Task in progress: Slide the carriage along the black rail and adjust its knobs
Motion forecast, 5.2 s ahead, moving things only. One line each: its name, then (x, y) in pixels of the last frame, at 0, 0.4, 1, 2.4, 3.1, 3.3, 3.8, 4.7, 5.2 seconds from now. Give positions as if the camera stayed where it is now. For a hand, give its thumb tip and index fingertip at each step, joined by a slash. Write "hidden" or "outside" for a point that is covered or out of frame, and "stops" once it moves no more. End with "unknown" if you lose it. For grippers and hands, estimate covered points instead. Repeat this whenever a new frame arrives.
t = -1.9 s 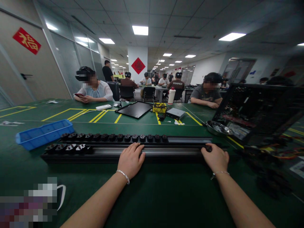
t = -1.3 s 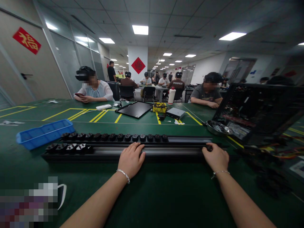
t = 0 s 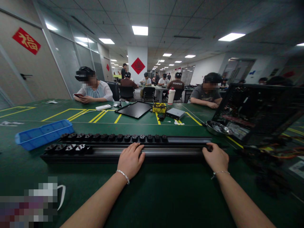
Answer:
right hand: (205, 148)/(207, 146) (205, 148)/(207, 145) (206, 148)/(207, 145) (206, 148)/(208, 145) (207, 148)/(210, 145) stops

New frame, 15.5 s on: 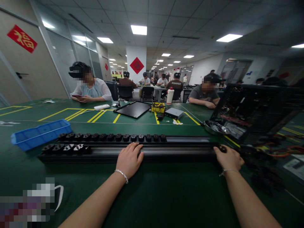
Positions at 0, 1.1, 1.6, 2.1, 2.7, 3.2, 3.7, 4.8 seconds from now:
small black rail carriage: (223, 149) (224, 149) (224, 149) (225, 149) (226, 149) (227, 149) (227, 150) (230, 150)
right hand: (215, 146)/(220, 147) (216, 146)/(221, 147) (216, 147)/(221, 147) (217, 147)/(221, 147) (217, 147)/(222, 148) (218, 147)/(222, 148) (218, 146)/(222, 147) (219, 147)/(229, 148)

